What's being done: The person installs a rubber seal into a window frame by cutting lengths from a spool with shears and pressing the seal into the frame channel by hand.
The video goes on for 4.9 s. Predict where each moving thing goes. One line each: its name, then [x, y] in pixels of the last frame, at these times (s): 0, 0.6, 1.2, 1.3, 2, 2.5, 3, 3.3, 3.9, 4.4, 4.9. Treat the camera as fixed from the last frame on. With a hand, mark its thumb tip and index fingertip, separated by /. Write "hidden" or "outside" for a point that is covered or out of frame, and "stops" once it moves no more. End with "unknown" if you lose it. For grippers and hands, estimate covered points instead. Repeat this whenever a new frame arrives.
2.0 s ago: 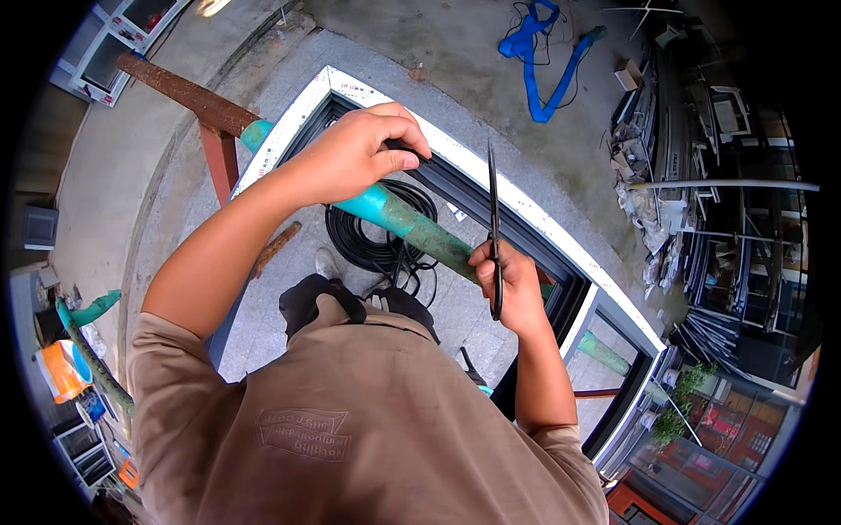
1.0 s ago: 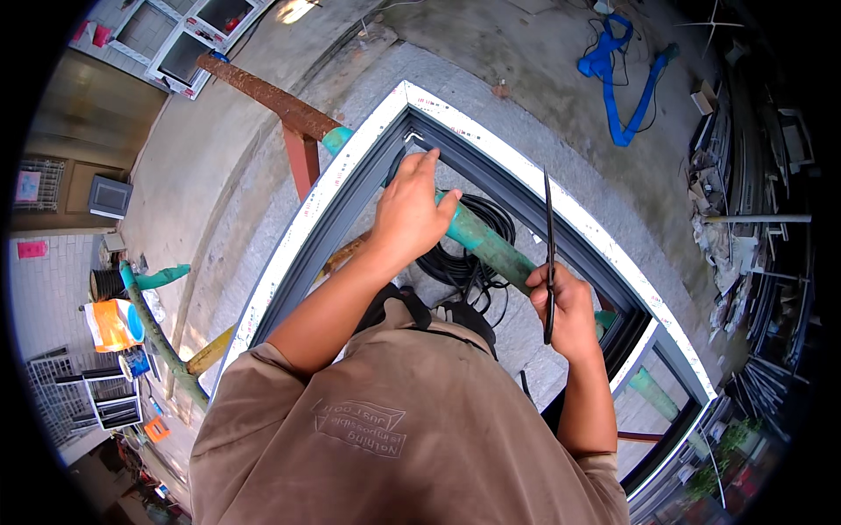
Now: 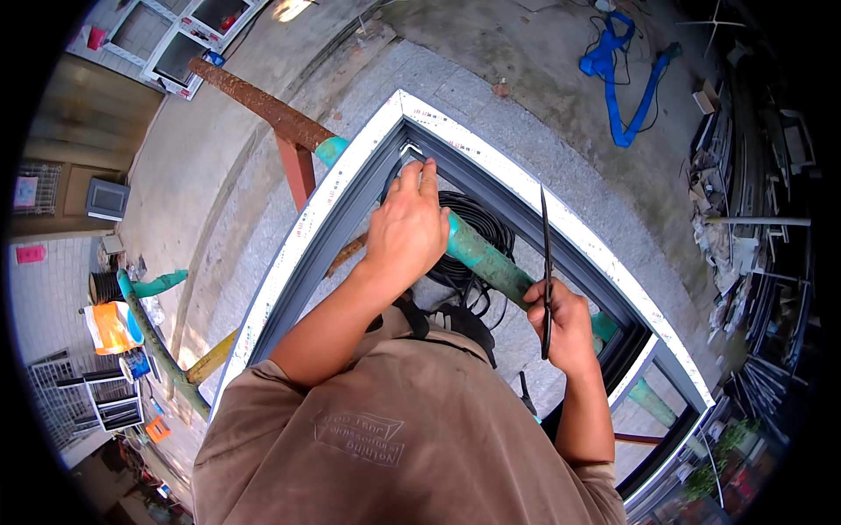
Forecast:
black rubber seal strip: [392, 176] [398, 162] [399, 160] [399, 160] [391, 178] stops
left hand: [443, 212]/[427, 164] [435, 205]/[415, 156] [433, 205]/[409, 154] [432, 204]/[409, 154] [442, 219]/[432, 168] [444, 225]/[438, 179] [456, 233]/[457, 189] [463, 230]/[471, 189] [480, 241]/[491, 205] [479, 242]/[500, 212] [480, 244]/[491, 201]
right hand: [520, 304]/[532, 303] [521, 310]/[530, 304] [522, 310]/[530, 303] [521, 310]/[529, 304] [526, 308]/[530, 304] [510, 313]/[526, 304] stops

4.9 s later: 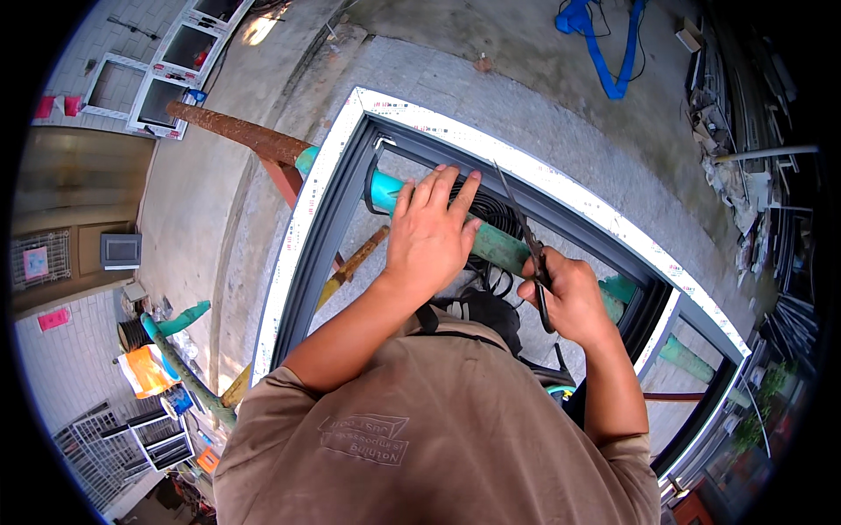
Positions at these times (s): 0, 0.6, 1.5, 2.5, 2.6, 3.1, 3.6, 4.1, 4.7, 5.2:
large black shears: [535, 249] [530, 247] [527, 248] [534, 255] [536, 253] [538, 248] [538, 248] [534, 248] [540, 243] [416, 181]
black rubber seal strip: [369, 181] [371, 182] [369, 202] [372, 173] [374, 173] [377, 166] [376, 165] [375, 166] [372, 171] [381, 163]
left hand: [474, 224]/[477, 179] [474, 225]/[477, 179] [378, 227]/[372, 216] [375, 198]/[379, 158] [375, 199]/[379, 158] [379, 197]/[379, 154] [383, 195]/[381, 152] [383, 195]/[375, 149] [374, 216]/[370, 178] [385, 208]/[375, 177]
right hand: [510, 290]/[538, 277] [509, 294]/[538, 279] [508, 295]/[539, 282] [513, 301]/[537, 282] [517, 300]/[536, 279] [522, 294]/[537, 278] [521, 293]/[536, 277] [529, 284]/[535, 277] [521, 287]/[537, 274] [414, 213]/[417, 186]

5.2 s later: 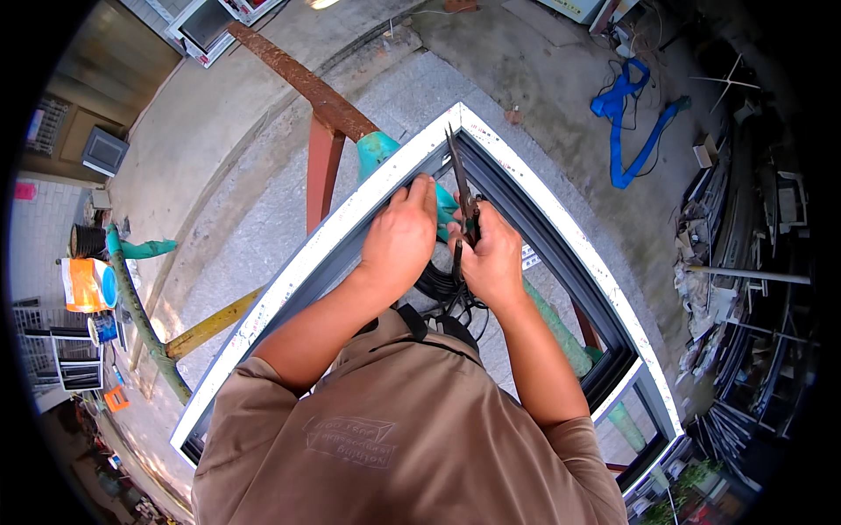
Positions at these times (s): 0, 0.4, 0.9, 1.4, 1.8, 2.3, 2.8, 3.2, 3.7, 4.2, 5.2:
large black shears: [465, 203] [469, 188] [484, 196] [479, 190] [442, 181] [426, 188] [429, 178] [427, 176] [424, 174] [428, 168] [441, 166]
black rubber seal strip: [438, 175] [441, 176] [449, 187] [452, 176] [436, 186] [422, 193] [423, 190] [423, 190] [421, 193] [391, 230] [366, 244]
left hand: [425, 216]/[426, 184] [441, 216]/[431, 191] [445, 210]/[438, 179] [451, 205]/[442, 179] [429, 213]/[429, 188] [429, 214]/[430, 180] [424, 213]/[420, 194] [430, 216]/[435, 180] [424, 214]/[427, 186] [373, 286]/[382, 251] [324, 303]/[334, 274]
right hand: [453, 231]/[464, 208] [453, 204]/[460, 190] [457, 206]/[467, 199] [454, 204]/[465, 182] [448, 216]/[458, 197] [439, 221]/[449, 199] [438, 213]/[452, 191] [440, 214]/[452, 179] [438, 211]/[447, 168] [441, 210]/[450, 181] [449, 205]/[456, 189]

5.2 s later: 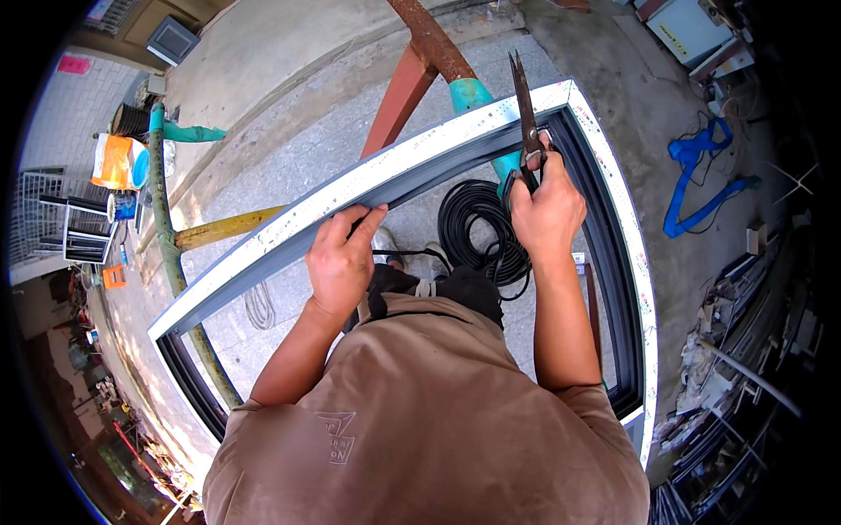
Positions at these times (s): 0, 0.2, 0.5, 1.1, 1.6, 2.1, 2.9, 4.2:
large black shears: [530, 138] [506, 174] [439, 199] [436, 195] [456, 187] [467, 169] [433, 211] [398, 242]
black rubber seal strip: [427, 188] [426, 187] [406, 201] [406, 201] [413, 197] [414, 194] [406, 200] [401, 200]
right hand: [524, 179]/[536, 166] [508, 191]/[517, 178] [474, 207]/[478, 193] [482, 208]/[479, 193] [492, 207]/[495, 189] [503, 199]/[507, 186] [478, 218]/[478, 207] [449, 244]/[441, 227]

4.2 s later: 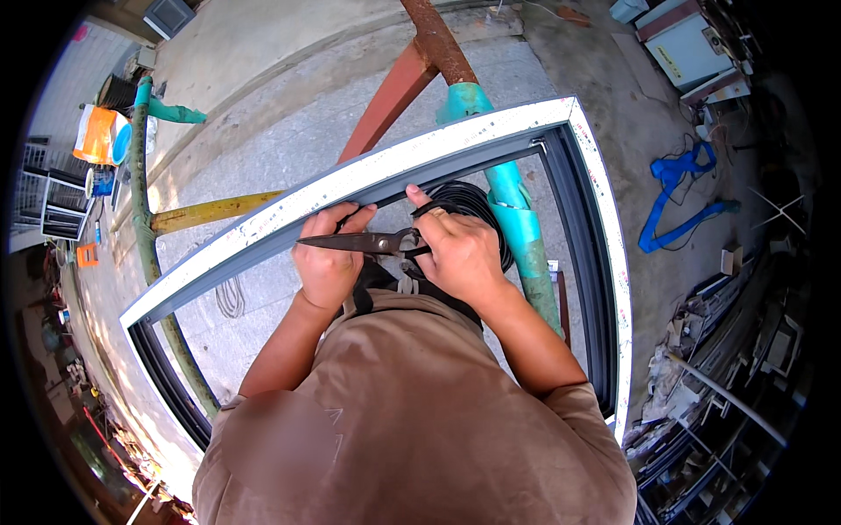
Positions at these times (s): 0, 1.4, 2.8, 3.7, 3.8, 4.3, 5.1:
large black shears: [381, 243] [386, 235] [442, 189] [471, 151] [479, 147] [495, 157] [475, 202]
black rubber seal strip: [388, 201] [390, 199] [399, 198] [407, 195] stops
left hand: [355, 226]/[371, 209] [361, 232]/[377, 211] [357, 228]/[374, 211] [351, 227]/[371, 210] [352, 228]/[371, 210] [355, 229]/[375, 208] [399, 242]/[393, 213]
right hand: [432, 248]/[426, 231] [426, 247]/[425, 230] [457, 220]/[466, 186] [466, 200]/[482, 185] [468, 197]/[485, 185] [472, 201]/[490, 191] [460, 207]/[465, 183]

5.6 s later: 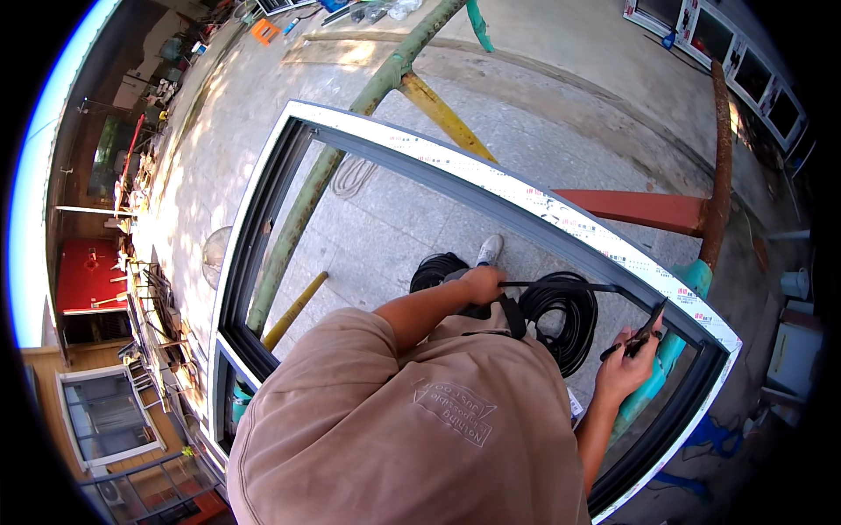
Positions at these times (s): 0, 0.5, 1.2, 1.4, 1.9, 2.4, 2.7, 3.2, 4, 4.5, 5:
large black shears: [639, 339] [647, 334] [651, 326] [650, 326] [651, 327] [646, 331] [643, 337] [639, 349] [629, 344] [625, 331] [630, 336]
black rubber seal strip: [559, 285] [577, 287] [592, 284] [588, 281] [591, 286] [595, 283] [597, 288] [598, 299] [549, 268] [551, 255] [512, 225]
left hand: [502, 294]/[499, 288] [489, 276]/[491, 261] [301, 237]/[276, 225] [300, 236]/[271, 224] [321, 241]/[293, 219] [480, 246]/[484, 224] [553, 300]/[562, 264] [547, 316]/[545, 311] [515, 276]/[509, 280] [517, 264]/[513, 271] [444, 208]/[438, 209]
right hand: [630, 328]/[643, 323] [632, 330]/[658, 315] [635, 326]/[660, 312] [634, 325]/[661, 314] [635, 324]/[660, 313] [633, 329]/[660, 312] [631, 332]/[651, 321] [631, 334]/[662, 319] [615, 334]/[629, 334] stops

